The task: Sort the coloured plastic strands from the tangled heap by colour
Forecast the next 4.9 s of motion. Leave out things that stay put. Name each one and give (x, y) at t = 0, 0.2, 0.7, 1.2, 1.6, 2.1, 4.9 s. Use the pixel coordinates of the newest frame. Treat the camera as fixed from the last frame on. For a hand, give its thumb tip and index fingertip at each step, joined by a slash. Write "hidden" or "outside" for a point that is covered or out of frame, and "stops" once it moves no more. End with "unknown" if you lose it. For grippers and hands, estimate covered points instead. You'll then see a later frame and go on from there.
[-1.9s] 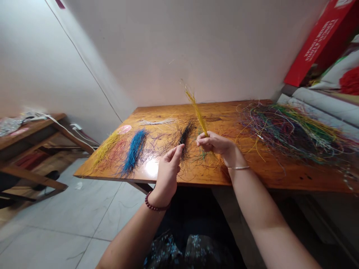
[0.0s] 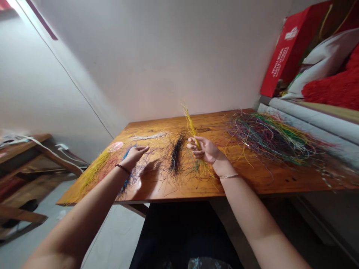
bunch of yellow strands: (192, 129) (192, 129) (194, 127) (196, 123) (196, 124) (191, 127) (96, 166)
left hand: (153, 148)/(149, 149) (144, 142)/(144, 144) (171, 140)/(167, 142) (202, 133)/(203, 144) (204, 140)/(203, 145) (199, 140)/(196, 148) unknown
right hand: (194, 137)/(193, 142) (193, 137)/(192, 142) (198, 138)/(202, 147) (197, 134)/(202, 146) (198, 133)/(203, 146) (194, 142)/(199, 151) (195, 135)/(199, 138)

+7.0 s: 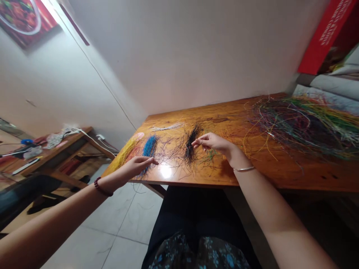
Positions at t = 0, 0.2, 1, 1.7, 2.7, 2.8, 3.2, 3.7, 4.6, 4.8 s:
left hand: (157, 159)/(158, 166) (144, 160)/(146, 164) unknown
right hand: (195, 143)/(192, 146) (193, 146)/(190, 148) (196, 141)/(191, 144) (196, 140)/(191, 143) (196, 141)/(192, 143) (196, 141)/(192, 143) (196, 141)/(192, 143) (196, 141)/(191, 144) (222, 186)/(230, 203) (209, 190)/(215, 201)

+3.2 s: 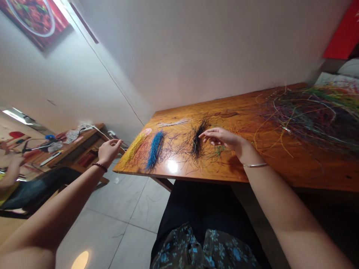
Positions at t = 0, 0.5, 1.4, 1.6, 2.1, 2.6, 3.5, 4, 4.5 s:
thin green strand: hidden hidden hidden (180, 182) (167, 175) (156, 170) (167, 171) (175, 191) (209, 144)
right hand: (204, 136)/(199, 138) (204, 136)/(199, 139) (231, 182)/(240, 199) (218, 185)/(224, 196) (210, 125)/(212, 133) (209, 107)/(207, 114) (179, 134)/(181, 134) (169, 191)/(176, 200) (205, 134)/(216, 139)

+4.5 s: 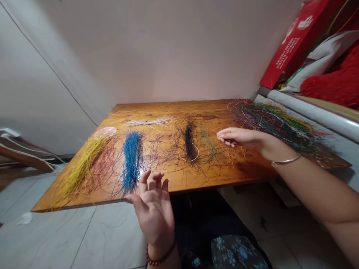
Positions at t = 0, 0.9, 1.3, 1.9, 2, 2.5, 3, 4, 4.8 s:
curved white strand: (195, 158) (195, 158) (195, 158) (195, 158) (195, 158) (195, 158) (190, 158) (155, 110) hidden
thin black strand: hidden hidden (197, 144) (190, 128) (188, 124) (186, 134) hidden hidden hidden
left hand: (123, 194)/(148, 173) (126, 185)/(147, 170) (131, 182)/(149, 172) (135, 178)/(146, 175) (136, 177)/(147, 175) (141, 174)/(144, 173) (147, 170)/(148, 170) (148, 165)/(150, 168) (149, 164)/(150, 167)
right hand: (215, 138)/(224, 142) (197, 138)/(202, 143) (197, 144)/(199, 146) unknown

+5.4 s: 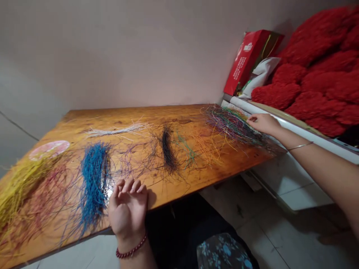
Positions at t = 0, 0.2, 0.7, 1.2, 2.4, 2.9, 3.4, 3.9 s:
single yellow strand: hidden (232, 139) (227, 138) (224, 135) (218, 136) (167, 111) hidden hidden

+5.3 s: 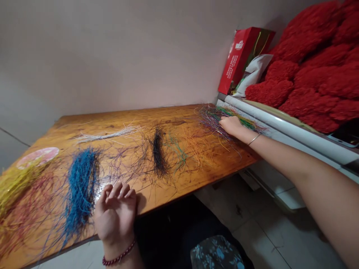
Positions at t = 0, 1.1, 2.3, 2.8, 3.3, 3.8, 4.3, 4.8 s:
long yellow strand: (223, 144) (223, 144) (223, 144) (225, 145) (223, 146) (223, 146) (230, 148) (246, 157)
right hand: (224, 123)/(223, 125) (224, 121)/(224, 120) (244, 99)/(246, 99) (222, 143)/(223, 142) (220, 146)/(223, 146) (219, 146)/(227, 148) (226, 146)/(230, 148) (241, 155)/(240, 156)

